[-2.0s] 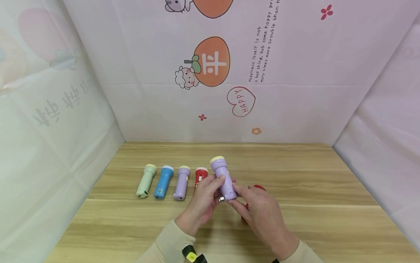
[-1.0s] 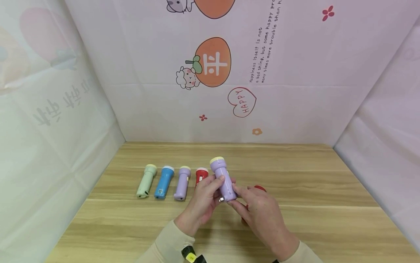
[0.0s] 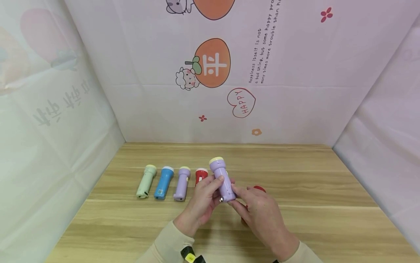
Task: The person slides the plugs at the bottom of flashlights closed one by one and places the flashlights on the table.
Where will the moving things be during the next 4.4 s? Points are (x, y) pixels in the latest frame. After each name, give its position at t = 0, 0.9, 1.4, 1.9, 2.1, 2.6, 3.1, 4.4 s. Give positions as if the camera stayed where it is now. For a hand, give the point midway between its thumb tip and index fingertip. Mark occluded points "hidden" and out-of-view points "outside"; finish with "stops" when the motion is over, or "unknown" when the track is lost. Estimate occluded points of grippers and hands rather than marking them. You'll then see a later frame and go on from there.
right hand: (234, 196) (234, 196) (235, 197) (234, 196) (234, 196) (234, 198) (235, 196) (246, 189)

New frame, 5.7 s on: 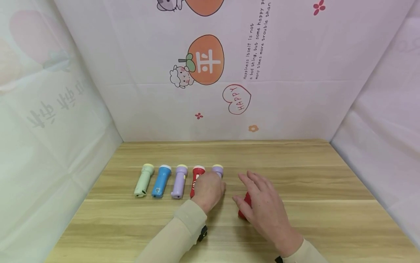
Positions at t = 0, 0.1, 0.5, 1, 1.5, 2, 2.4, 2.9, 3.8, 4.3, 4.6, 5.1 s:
purple flashlight with yellow rim: (217, 174) (217, 174) (216, 174) (217, 175) (212, 180) stops
left hand: (223, 186) (223, 186) (223, 186) (224, 187) (223, 181) (239, 189) (252, 201) (256, 204) (254, 204) (254, 205) (253, 204) (250, 201)
right hand: (241, 187) (241, 187) (241, 187) (241, 188) (248, 188) (257, 189) (258, 193) (259, 195) (257, 196) stops

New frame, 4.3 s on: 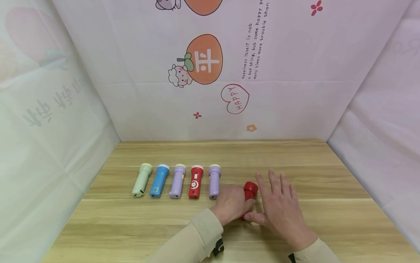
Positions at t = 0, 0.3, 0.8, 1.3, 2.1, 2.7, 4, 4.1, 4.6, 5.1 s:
plain red flashlight: (248, 199) (247, 199) (244, 197) (241, 193) (237, 186) (235, 184) (228, 178) stops
left hand: (252, 204) (251, 203) (249, 200) (246, 195) (243, 185) (241, 179) (236, 174) stops
right hand: (255, 195) (255, 195) (254, 194) (252, 194) (250, 194) (248, 194) (243, 191) (242, 191) (239, 192) (237, 193)

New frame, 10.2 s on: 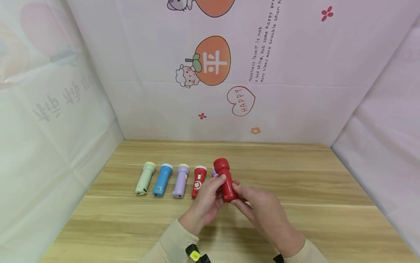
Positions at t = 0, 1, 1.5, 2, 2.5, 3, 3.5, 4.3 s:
plain red flashlight: (226, 180) (224, 180) (222, 180) (221, 180) (220, 180) (217, 181) (202, 182) (158, 173)
left hand: (233, 176) (230, 175) (230, 177) (228, 178) (229, 178) (224, 177) (210, 179) (166, 174)
right hand: (236, 198) (235, 197) (234, 196) (232, 195) (232, 194) (238, 189) (242, 187) (244, 188)

